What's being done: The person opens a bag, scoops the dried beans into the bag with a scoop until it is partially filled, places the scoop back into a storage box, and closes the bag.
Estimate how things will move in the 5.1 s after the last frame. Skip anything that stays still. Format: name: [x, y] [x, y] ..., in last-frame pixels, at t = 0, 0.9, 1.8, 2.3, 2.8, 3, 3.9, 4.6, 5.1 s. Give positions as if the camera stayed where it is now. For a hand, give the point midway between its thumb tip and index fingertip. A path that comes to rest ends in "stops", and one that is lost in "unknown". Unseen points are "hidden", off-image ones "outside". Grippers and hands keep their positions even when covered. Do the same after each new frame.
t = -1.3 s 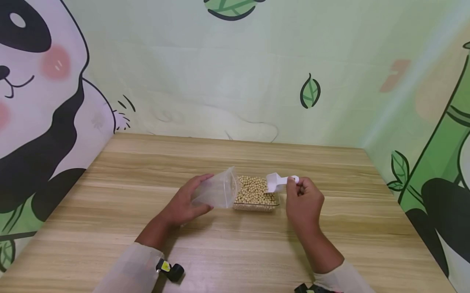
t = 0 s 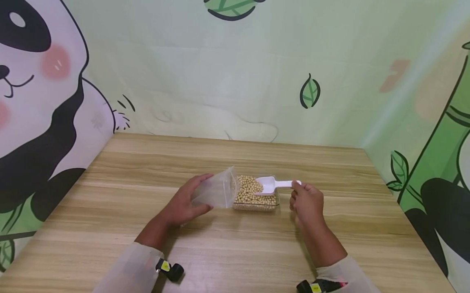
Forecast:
white plastic scoop: [274, 185] [274, 186] [274, 183] [272, 181] [267, 181] [261, 181] [255, 181] [259, 179] [272, 174]
right hand: [285, 182] [285, 183] [290, 181] [289, 179] [285, 179] [281, 181] [273, 181] [278, 180] [288, 178]

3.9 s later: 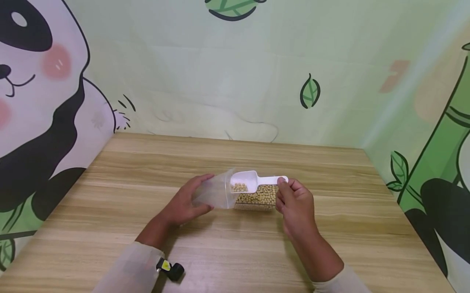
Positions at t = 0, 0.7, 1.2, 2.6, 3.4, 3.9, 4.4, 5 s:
white plastic scoop: [256, 181] [259, 179] [272, 174] [276, 185] [274, 187] [271, 188] stops
right hand: [274, 181] [279, 180] [288, 178] [286, 181] [285, 182] stops

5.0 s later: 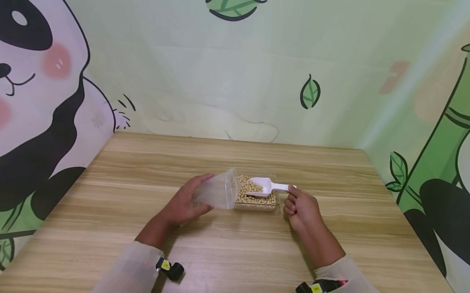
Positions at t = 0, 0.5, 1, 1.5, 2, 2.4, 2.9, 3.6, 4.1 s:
white plastic scoop: [269, 186] [271, 183] [272, 179] [261, 181] [256, 182] [256, 182] [265, 179] [279, 179] [279, 183]
right hand: [283, 184] [286, 182] [288, 179] [280, 181] [275, 183] [273, 183] [281, 181] [285, 179] [279, 182]

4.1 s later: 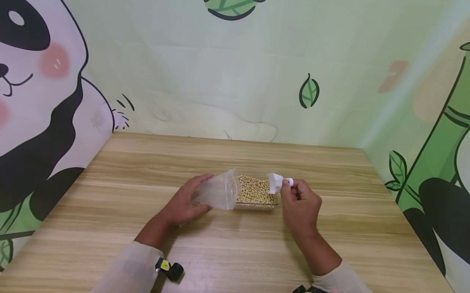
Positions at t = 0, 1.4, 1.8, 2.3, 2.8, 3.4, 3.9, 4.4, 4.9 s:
white plastic scoop: [278, 182] [275, 187] [271, 189] [270, 188] [271, 187] [274, 183] [269, 182] [261, 183] [257, 183]
right hand: [278, 181] [285, 182] [284, 185] [283, 186] [286, 184] [289, 182] [285, 182] [281, 183] [275, 183]

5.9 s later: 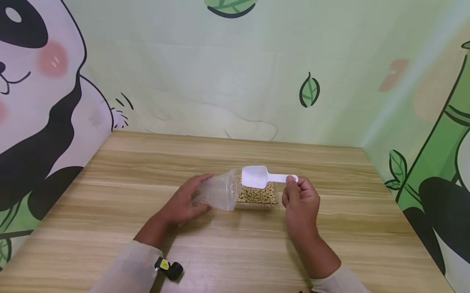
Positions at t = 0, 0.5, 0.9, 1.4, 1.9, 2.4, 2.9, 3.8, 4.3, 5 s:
white plastic scoop: [265, 177] [275, 178] [275, 183] [276, 184] [274, 184] [273, 186] [275, 185] [272, 182] [265, 183] [257, 183]

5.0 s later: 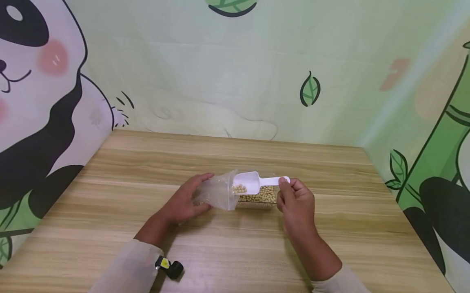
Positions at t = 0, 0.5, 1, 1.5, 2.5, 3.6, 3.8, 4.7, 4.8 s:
white plastic scoop: [258, 182] [265, 178] [276, 177] [279, 179] [276, 184] [272, 187] stops
right hand: [275, 181] [282, 179] [286, 176] [287, 176] [282, 180] [284, 183] stops

